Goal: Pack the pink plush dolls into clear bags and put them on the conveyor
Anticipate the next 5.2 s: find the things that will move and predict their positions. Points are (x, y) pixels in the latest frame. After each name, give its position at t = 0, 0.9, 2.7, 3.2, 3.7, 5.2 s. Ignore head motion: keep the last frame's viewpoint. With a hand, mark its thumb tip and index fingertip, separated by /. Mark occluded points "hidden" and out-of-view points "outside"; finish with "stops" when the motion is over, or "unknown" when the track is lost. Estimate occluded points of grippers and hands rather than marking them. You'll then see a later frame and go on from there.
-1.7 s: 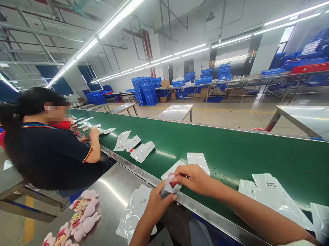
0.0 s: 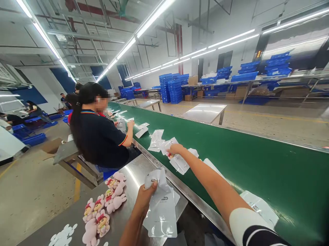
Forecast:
clear plastic bag: (155, 181) (173, 186) hidden hidden hidden hidden
clear plastic bag: hidden hidden hidden hidden (173, 228) (161, 197)
clear plastic bag: hidden hidden hidden hidden outside (223, 189)
left hand: (158, 181)/(159, 182) (180, 183)/(177, 175) unknown
right hand: (165, 150)/(168, 152) (170, 175)/(173, 181) (213, 194)/(212, 180) (215, 213)/(222, 190) outside (250, 166)/(251, 157)

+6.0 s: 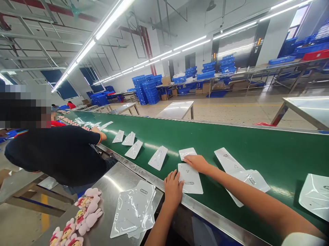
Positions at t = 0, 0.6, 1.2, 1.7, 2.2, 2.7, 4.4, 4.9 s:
clear plastic bag: (191, 179) (199, 185) (165, 201) (136, 202) (121, 238) (119, 228) (202, 168) (212, 169)
clear plastic bag: (188, 154) (199, 175) (168, 200) (143, 208) (143, 208) (143, 208) hidden hidden
pink plush doll: hidden hidden (84, 201) (84, 201) (81, 202) (96, 199) hidden hidden
left hand: (181, 181)/(180, 173) (176, 192)/(177, 184) (152, 213)/(154, 204) (119, 214)/(105, 201) (87, 245)/(97, 232) (96, 238)/(105, 234) unknown
right hand: (185, 160)/(183, 161) (202, 196)/(199, 193) (158, 197)/(156, 201) (128, 190)/(128, 191) (82, 209)/(80, 208) (86, 195)/(91, 196) (203, 157)/(209, 155) unknown

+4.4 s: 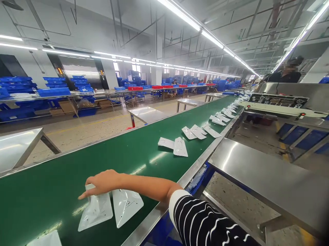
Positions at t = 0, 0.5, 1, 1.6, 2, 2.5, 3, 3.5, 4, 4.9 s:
clear plastic bag: (96, 207) (109, 194) hidden hidden hidden hidden hidden hidden hidden hidden

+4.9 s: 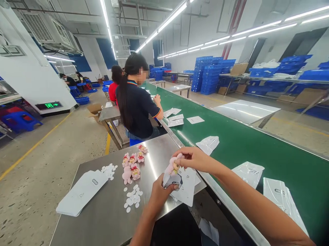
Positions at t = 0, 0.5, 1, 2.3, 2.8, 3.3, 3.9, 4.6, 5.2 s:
clear plastic bag: (173, 181) (185, 184) (200, 175) (284, 203) (284, 203) (284, 203) (284, 203) (284, 203) hidden
clear plastic bag: hidden hidden (179, 176) (170, 174) (153, 171) (173, 170) (198, 179) (262, 184) (234, 175)
clear plastic bag: (195, 120) (195, 120) (195, 120) (195, 120) (195, 120) (195, 120) (195, 120) (195, 120) (229, 147)
pink plush doll: (174, 166) (192, 172) hidden hidden hidden hidden hidden hidden hidden
pink plush doll: (143, 148) (143, 148) (143, 148) (143, 148) (142, 146) (173, 155) (202, 168) hidden hidden
left hand: (177, 184)/(174, 176) (187, 190)/(184, 184) (204, 183)/(203, 175) (169, 165)/(165, 156) (156, 173)/(158, 172) (178, 170)/(177, 168) (208, 188)/(202, 176) (201, 167)/(197, 160) (204, 178)/(192, 154)
right hand: (178, 159)/(176, 157) (193, 170)/(196, 163) (203, 184)/(200, 184) (171, 160)/(170, 160) (137, 145)/(140, 144) (171, 156)/(175, 151) (206, 173)/(205, 168) (250, 161)/(251, 159) (231, 150)/(228, 151)

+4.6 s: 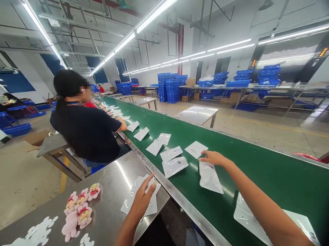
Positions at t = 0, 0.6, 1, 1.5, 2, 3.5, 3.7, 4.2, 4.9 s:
clear plastic bag: (210, 176) (180, 179) (180, 179) (180, 179) (180, 179) hidden hidden hidden hidden
clear plastic bag: (196, 149) (170, 155) (112, 232) (88, 232) (118, 202) (164, 149) (164, 160) stops
clear plastic bag: hidden hidden hidden hidden hidden (198, 148) (180, 153) (84, 243) (70, 229)
pink plush doll: (94, 191) (94, 191) (94, 191) (95, 194) (115, 185) hidden hidden hidden hidden
pink plush doll: (82, 198) (82, 198) (82, 198) (82, 198) (82, 198) (82, 198) (82, 198) (82, 198) (89, 182)
left hand: (155, 181)/(155, 173) (153, 195)/(143, 170) (121, 215)/(126, 216) (98, 228)/(110, 223) (128, 198)/(127, 194) (169, 154)/(166, 147) (170, 169)/(162, 147) (114, 216)/(119, 208) (100, 219)/(109, 211)
right hand: (199, 159)/(201, 156) (178, 155)/(177, 157) (116, 204)/(116, 207) (95, 199)/(88, 188) (113, 179)/(118, 184) (204, 152)/(203, 152) (190, 152)/(188, 154) (109, 208)/(116, 207) (83, 176)/(90, 178)

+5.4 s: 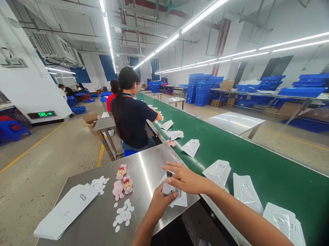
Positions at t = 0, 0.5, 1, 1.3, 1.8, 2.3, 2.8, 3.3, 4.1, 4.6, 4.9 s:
clear plastic bag: (170, 186) (214, 156) (228, 165) (228, 165) (228, 165) (228, 165) (228, 165) (228, 165) hidden hidden hidden
clear plastic bag: hidden (178, 183) (176, 177) (174, 175) (172, 176) (173, 176) (181, 173) (209, 168) (216, 179) stops
clear plastic bag: hidden hidden hidden hidden (179, 184) (179, 184) (179, 184) (173, 181) (165, 184) (143, 201) (138, 198)
pink plush doll: (172, 143) (172, 143) (172, 143) (172, 143) (184, 157) (171, 160) hidden hidden hidden hidden hidden
pink plush doll: (127, 184) (127, 184) (127, 184) (127, 184) (127, 184) (127, 184) (127, 184) (127, 184) (127, 184) (127, 184) (130, 178)
left hand: (177, 191)/(176, 186) (175, 172)/(170, 167) (169, 174)/(168, 174) (169, 172)/(163, 159) (166, 175)/(165, 177) (172, 178)/(169, 175) (180, 177)/(180, 173) (171, 174)/(168, 174) (162, 176)/(164, 175) (134, 199)/(138, 193) (141, 198)/(142, 194)
right hand: (168, 183)/(172, 189) (212, 150)/(216, 154) (178, 172)/(177, 164) (172, 171)/(174, 171) (177, 152)/(180, 154) (172, 148)/(173, 150) (172, 177)/(172, 179) (211, 156)/(215, 154) (165, 168)/(159, 162) (128, 174)/(133, 178) (127, 172)/(132, 174)

